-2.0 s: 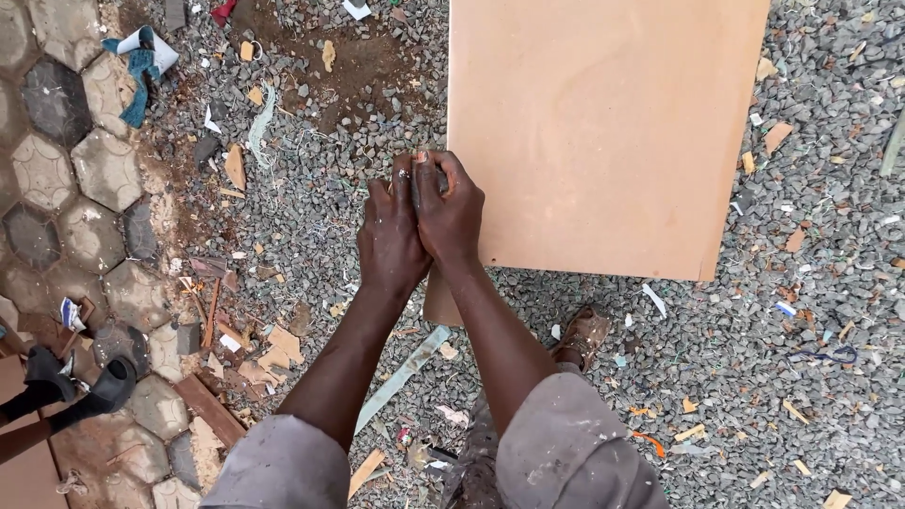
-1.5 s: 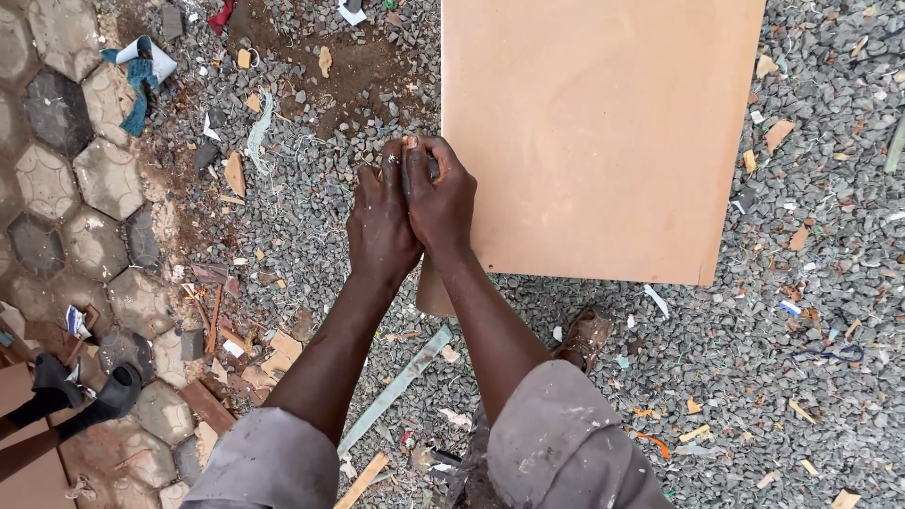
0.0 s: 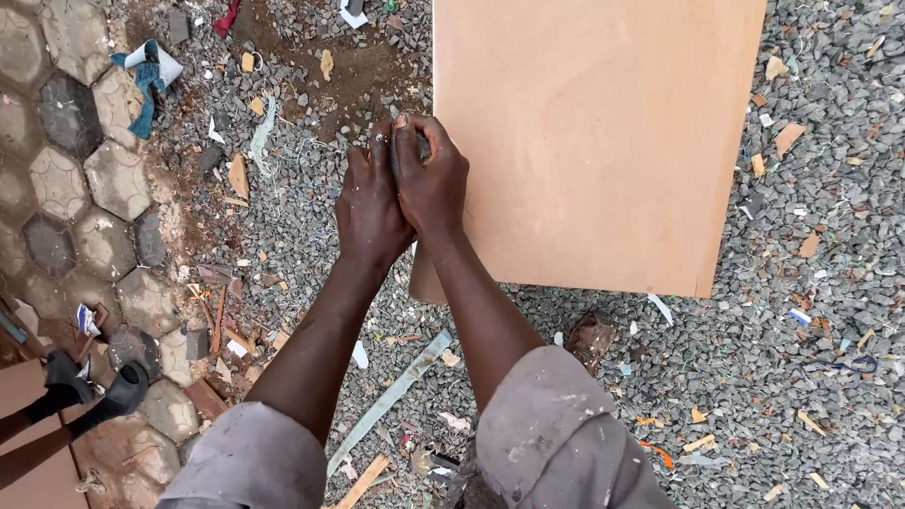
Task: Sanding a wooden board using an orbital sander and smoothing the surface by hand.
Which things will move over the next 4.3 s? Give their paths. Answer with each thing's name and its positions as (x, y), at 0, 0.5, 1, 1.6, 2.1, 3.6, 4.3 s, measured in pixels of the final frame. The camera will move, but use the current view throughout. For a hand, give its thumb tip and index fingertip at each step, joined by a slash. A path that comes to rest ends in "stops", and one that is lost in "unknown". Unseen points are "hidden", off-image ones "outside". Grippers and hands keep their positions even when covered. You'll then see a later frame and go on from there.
yellow and grey orbital sander: (410, 191) (409, 197) (406, 205) (404, 194) (400, 192) (398, 244) (443, 158)
left hand: (423, 186)/(385, 115) (418, 197)/(383, 132) (419, 203)/(382, 133) (413, 196)/(379, 130) (408, 195)/(374, 128) (408, 239)/(374, 174) (458, 154)/(421, 79)
right hand: (403, 128)/(397, 127) (398, 131)/(396, 130) (397, 143)/(394, 141) (394, 128)/(391, 128) (394, 131)/(389, 130) (386, 179)/(385, 177) (444, 81)/(437, 86)

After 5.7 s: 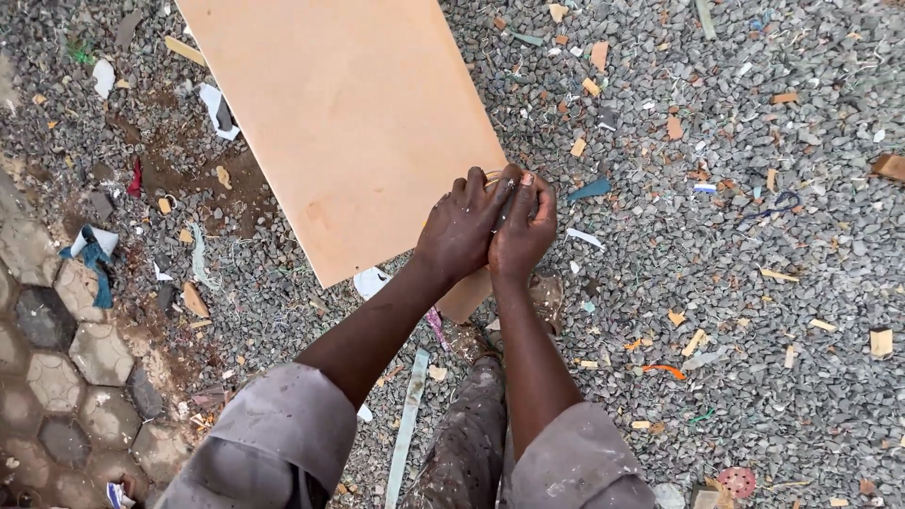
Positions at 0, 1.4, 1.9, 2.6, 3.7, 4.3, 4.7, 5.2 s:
yellow and grey orbital sander: (489, 235) (496, 228) (449, 139) (395, 12) outside outside outside outside
left hand: (495, 233)/(510, 178) (507, 226)/(506, 161) (458, 142)/(436, 70) (396, 8)/outside outside outside outside outside
right hand: (526, 180)/(519, 176) (516, 163)/(508, 161) (446, 68)/(440, 74) outside outside outside outside outside

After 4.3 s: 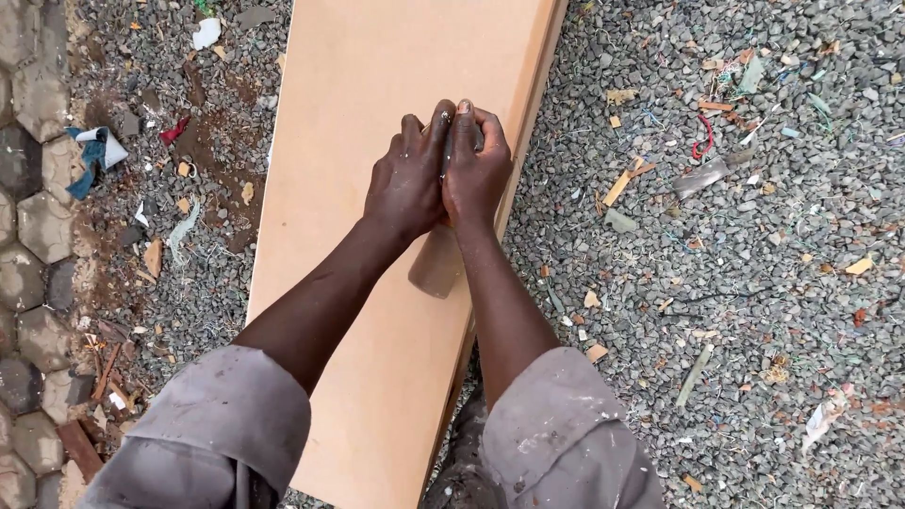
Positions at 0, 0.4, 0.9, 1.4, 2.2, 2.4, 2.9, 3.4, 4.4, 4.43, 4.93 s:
yellow and grey orbital sander: (445, 184) (420, 165) (445, 150) (442, 189) (442, 192) (444, 165) (435, 167) (427, 175) (444, 219) (442, 224) (457, 206)
left hand: (449, 183)/(452, 105) (432, 166)/(424, 91) (470, 137)/(464, 75) (457, 192)/(474, 112) (449, 197)/(470, 117) (454, 163)/(468, 91) (443, 170)/(458, 92) (438, 180)/(447, 104) (455, 218)/(468, 139) (453, 223)/(466, 143) (467, 207)/(476, 135)
right hand: (463, 105)/(457, 111) (433, 88)/(429, 95) (478, 72)/(467, 83) (480, 120)/(476, 122) (474, 125)/(468, 125) (471, 94)/(463, 98) (462, 94)/(457, 99) (449, 103)/(445, 108) (479, 147)/(474, 147) (477, 152)/(473, 151) (486, 139)/(482, 138)

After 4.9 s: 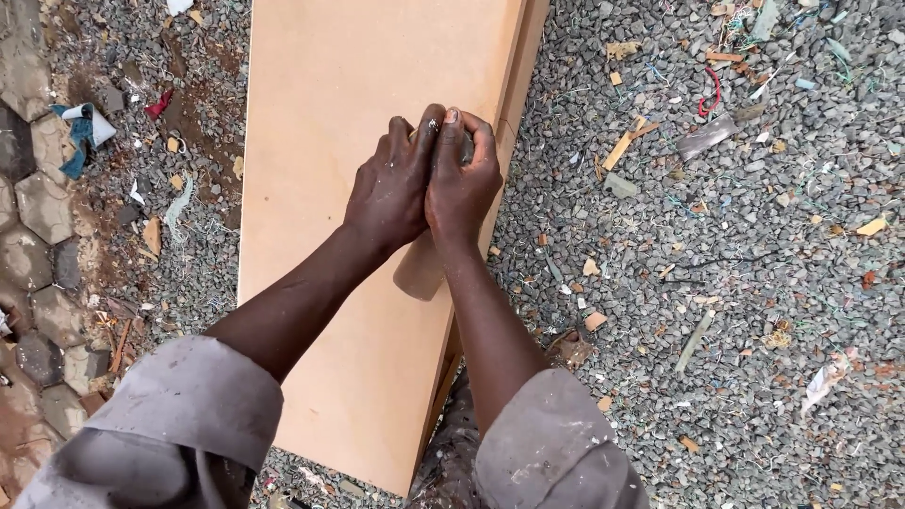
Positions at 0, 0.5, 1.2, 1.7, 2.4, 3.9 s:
yellow and grey orbital sander: (428, 188) (423, 273) (427, 163) (445, 115) (391, 292) outside
left hand: (439, 188)/(443, 112) (432, 276)/(442, 197) (444, 155)/(423, 84) unknown
right hand: (453, 117)/(451, 115) (449, 206)/(447, 198) (431, 88)/(423, 92) (447, 38)/(455, 59) (409, 229)/(399, 216) outside

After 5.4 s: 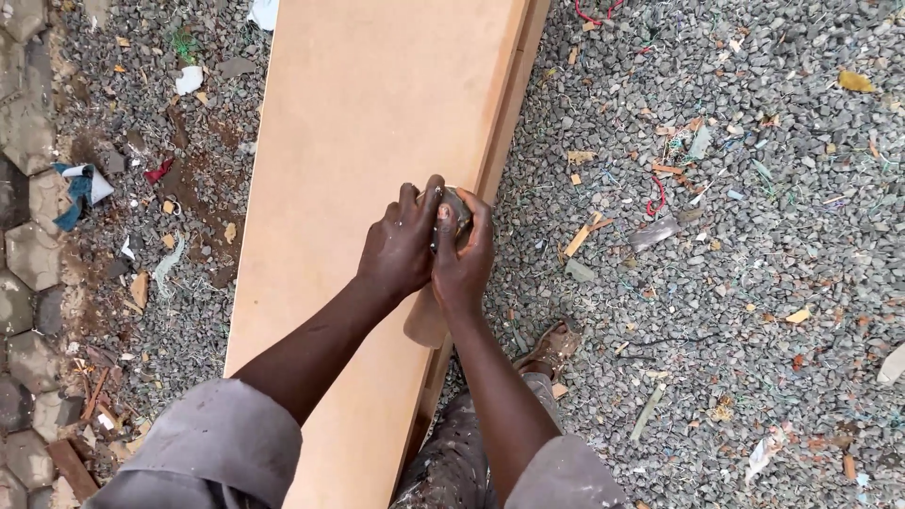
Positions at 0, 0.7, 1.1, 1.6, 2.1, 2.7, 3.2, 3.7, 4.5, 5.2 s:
yellow and grey orbital sander: (436, 252) (442, 160) (441, 145) (425, 132) (441, 134) (415, 226) (435, 190) (441, 187) (403, 298) (434, 83)
left hand: (444, 227)/(440, 179) (458, 143)/(449, 77) (453, 153)/(417, 97) (437, 132)/(396, 84) (451, 134)/(409, 90) (426, 202)/(412, 161) (456, 155)/(445, 123) (463, 154)/(450, 127) (406, 290)/(398, 237) (451, 44)/outside
right hand: (448, 208)/(457, 189) (453, 112)/(464, 95) (456, 92)/(470, 75) (443, 77)/(455, 62) (453, 76)/(466, 59) (425, 182)/(443, 161) (452, 150)/(463, 131) (458, 149)/(470, 129) (407, 265)/(419, 240) (438, 25)/(444, 7)

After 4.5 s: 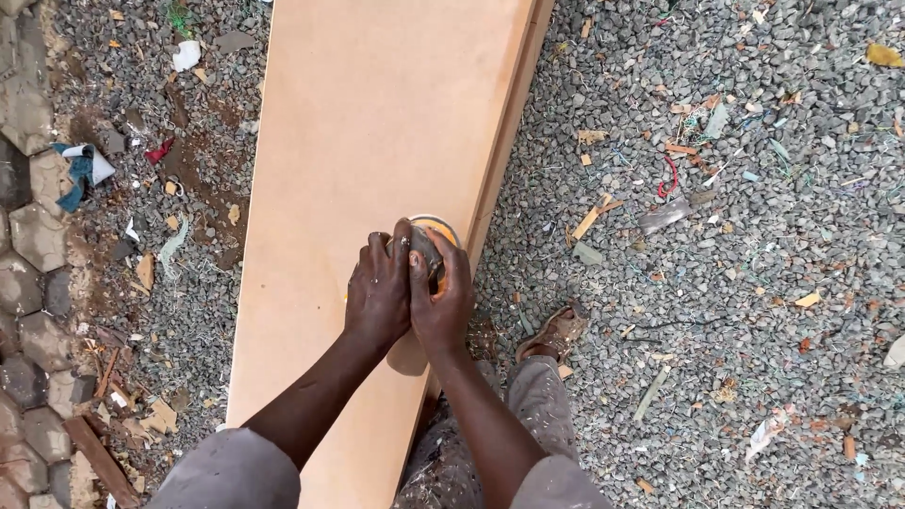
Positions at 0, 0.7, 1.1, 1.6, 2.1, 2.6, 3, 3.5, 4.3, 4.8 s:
yellow and grey orbital sander: (414, 283) (444, 58) (332, 89) (230, 189) (198, 258) (245, 138) (240, 130) (224, 204) (234, 122) (217, 250)
left hand: (417, 275)/(407, 220) (462, 14)/outside (334, 50)/(311, 8) (241, 175)/(190, 119) (189, 238)/(165, 208) (253, 111)/(215, 69) (247, 111)/(197, 64) (237, 191)/(166, 156) (228, 111)/(177, 101) (223, 241)/(170, 247)
right hand: (418, 250)/(431, 224) outside (313, 25)/(320, 8) (188, 146)/(196, 125) (169, 229)/(174, 202) (209, 89)/(219, 69) (192, 80)/(195, 64) (170, 165)/(164, 159) (169, 84)/(177, 97) (145, 238)/(158, 248)

